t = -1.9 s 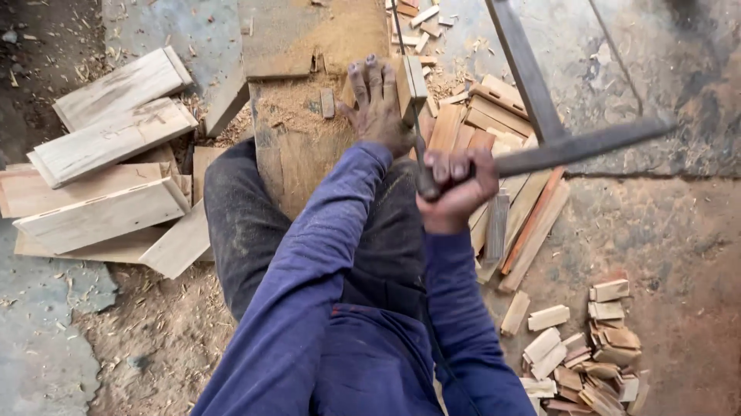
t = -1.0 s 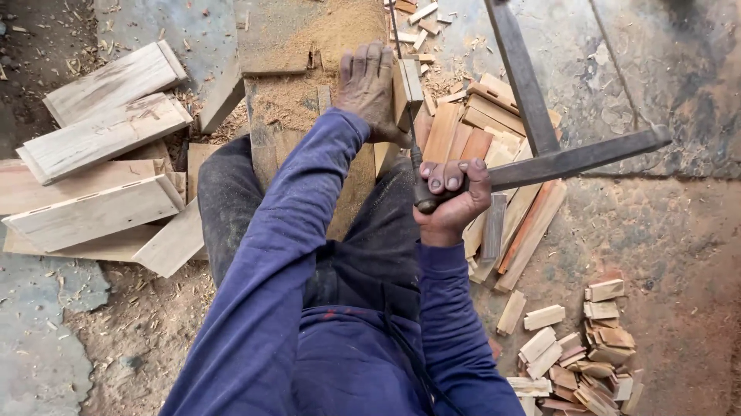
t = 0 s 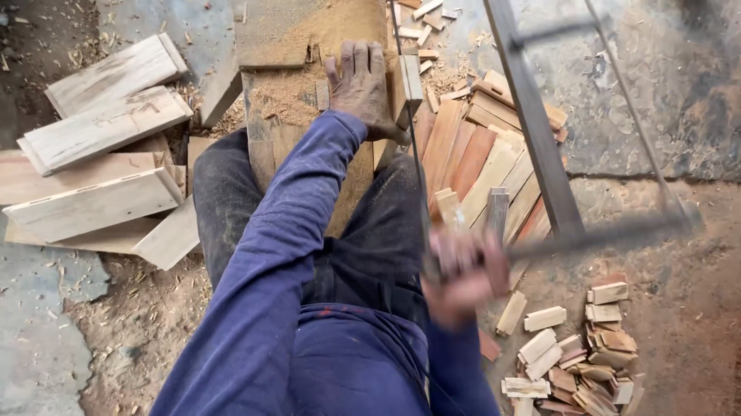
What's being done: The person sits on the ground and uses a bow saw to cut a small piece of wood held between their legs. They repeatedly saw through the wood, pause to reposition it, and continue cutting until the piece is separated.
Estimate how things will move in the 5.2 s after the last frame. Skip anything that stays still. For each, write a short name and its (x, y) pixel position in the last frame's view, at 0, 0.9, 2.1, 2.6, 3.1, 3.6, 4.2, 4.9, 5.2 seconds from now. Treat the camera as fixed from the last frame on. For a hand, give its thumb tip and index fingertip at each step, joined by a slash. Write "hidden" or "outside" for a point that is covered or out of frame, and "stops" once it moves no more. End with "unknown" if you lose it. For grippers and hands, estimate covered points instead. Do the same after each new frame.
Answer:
wooden bow saw: (527, 104) (520, 69) (504, 30) (494, 22) (535, 138) (504, 43) (524, 78) (497, 20) (535, 118)
short wooden board: (408, 89) (408, 87) (405, 90) (403, 88) (405, 93) (409, 109) (406, 97) (404, 93) (410, 101)
left hand: (407, 140)/(368, 43) (403, 142)/(371, 42) (403, 144)/(373, 47) (405, 147)/(372, 45) (404, 147)/(370, 48) (377, 94)/(366, 51) (405, 145)/(363, 52) (407, 143)/(365, 54) (403, 147)/(368, 62)
right hand: (497, 238)/(486, 265) (479, 188)/(469, 212) (467, 131)/(458, 146) (472, 112)/(471, 122) (544, 338)/(516, 347) (495, 141)/(468, 156) (540, 245)/(513, 277) (502, 130)/(470, 157) (575, 319)/(539, 332)

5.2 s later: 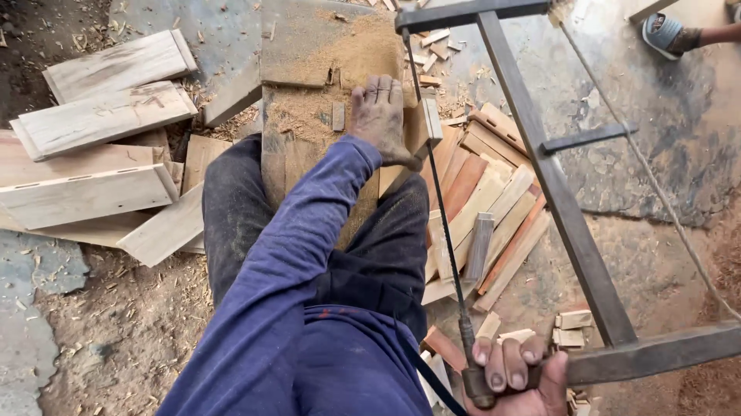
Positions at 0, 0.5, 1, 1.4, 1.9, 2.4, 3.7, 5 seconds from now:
wooden bow saw: (542, 162) (517, 90) (514, 80) (535, 136) (512, 82) (495, 63) (514, 100) (495, 100)
left hand: (413, 170)/(388, 88) (414, 169)/(390, 82) (412, 168)/(390, 77) (415, 166)/(389, 78) (409, 177)/(377, 92) (422, 173)/(394, 149) (423, 163)/(397, 133) (421, 160)/(394, 130)
right hand: (565, 344)/(533, 355) (516, 184)/(487, 194) (508, 171)/(481, 186) (527, 295)/(501, 314) (509, 192)/(482, 199) (502, 184)/(479, 192) (532, 247)/(508, 283) (516, 217)/(494, 238)

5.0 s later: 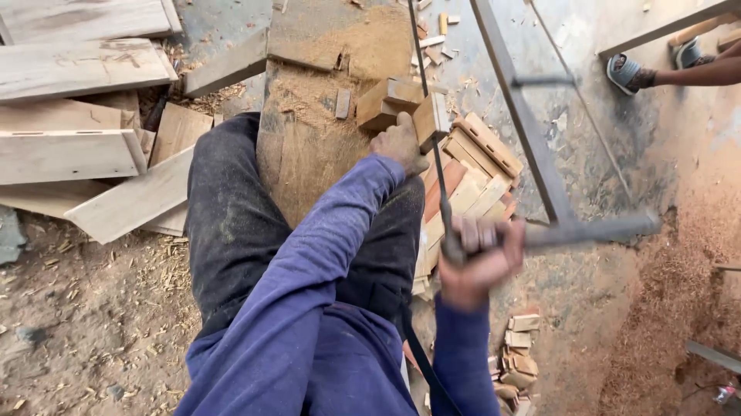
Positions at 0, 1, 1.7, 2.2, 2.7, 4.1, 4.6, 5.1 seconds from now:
wooden bow saw: (521, 110) (529, 83) (605, 199) hidden hidden (461, 222) stops
short wooden board: (430, 124) (427, 119) (371, 146) (321, 178) (339, 195) (338, 188) (328, 187) (383, 220)
left hand: (427, 158)/(404, 127) (420, 159)/(400, 126) (377, 164)/(367, 147) (296, 166)/(293, 162) (320, 188)/(299, 181) (329, 184)/(299, 170) (325, 141)/(294, 133) (383, 201)/(346, 145)
right hand: (525, 221)/(503, 239) (500, 166)/(478, 177) (489, 316)/(495, 318) unknown

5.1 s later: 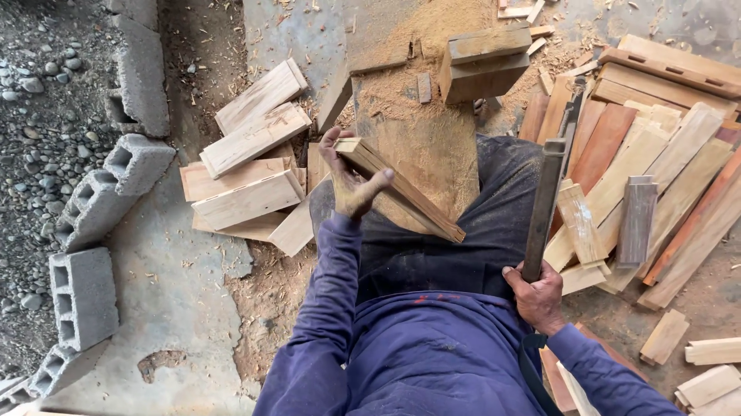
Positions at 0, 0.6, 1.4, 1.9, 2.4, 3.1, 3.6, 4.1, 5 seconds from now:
wooden bow saw: (553, 173) (553, 172) (556, 172) (557, 175) (559, 176) (552, 176) (545, 174) (529, 178) (554, 195)
short wooden board: (399, 191) (405, 210) (401, 214) (381, 199) (382, 200) (420, 220) (429, 212) (447, 159) (466, 83)
left hand: (389, 171)/(337, 130) (416, 228)/(339, 164) (418, 224)/(346, 194) (351, 198)/(324, 193) (351, 206)/(324, 199) (447, 245)/(405, 183) (460, 236)/(422, 181) (461, 206)/(432, 154) (479, 144)/(454, 108)
right hand: (507, 269)/(517, 276) (505, 269)/(514, 276) (506, 268)/(515, 274) (509, 269)/(517, 276) (510, 273)/(519, 279) (503, 270)/(513, 278) (498, 269)/(508, 276) (488, 267)/(501, 268) (495, 275)/(509, 280)

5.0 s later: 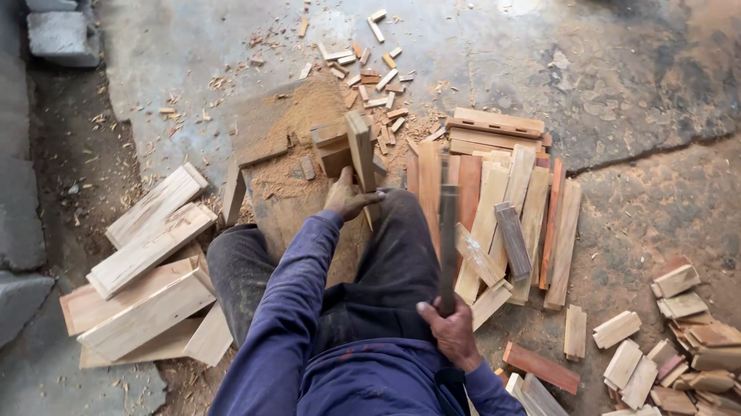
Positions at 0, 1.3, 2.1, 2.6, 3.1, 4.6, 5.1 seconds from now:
wooden bow saw: (447, 225) (464, 127) (463, 131) (474, 152) (461, 134) (447, 122) (452, 131)
short wooden board: (361, 153) (353, 166) (351, 164) (354, 169) stops
left hand: (382, 197)/(357, 173) (345, 150)/(340, 137) (344, 139)/(341, 134) (346, 140)/(345, 137) (347, 139)/(347, 137) (369, 186)/(323, 115) (366, 187)/(327, 116)
right hand: (421, 304)/(434, 306) (444, 296)/(454, 281) (451, 306)/(458, 293) (481, 369)/(486, 353) (456, 290)/(462, 282) (414, 226)/(420, 224) (436, 252)/(435, 266)

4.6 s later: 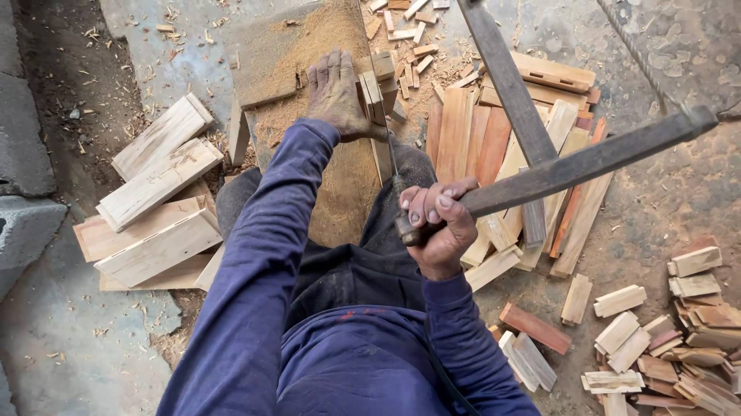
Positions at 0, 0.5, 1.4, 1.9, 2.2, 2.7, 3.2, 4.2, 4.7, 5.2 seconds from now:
wooden bow saw: (504, 69) (507, 81) (520, 98) (498, 67) (495, 63) (500, 81) (502, 96) (506, 101) (490, 69) (485, 45)
left hand: (390, 140)/(340, 50) (387, 141)/(345, 51) (385, 138)/(347, 56) (382, 137)/(342, 54) (381, 140)/(345, 57) (381, 140)/(345, 61) stops
right hand: (448, 197)/(454, 195) (470, 229)/(467, 243) (509, 298)/(503, 302) (437, 157)/(440, 164) (456, 168)/(444, 189) (471, 258)/(469, 269) (477, 273)/(474, 287) (500, 321)/(490, 323) (472, 244)/(466, 256) (451, 175)/(447, 192)

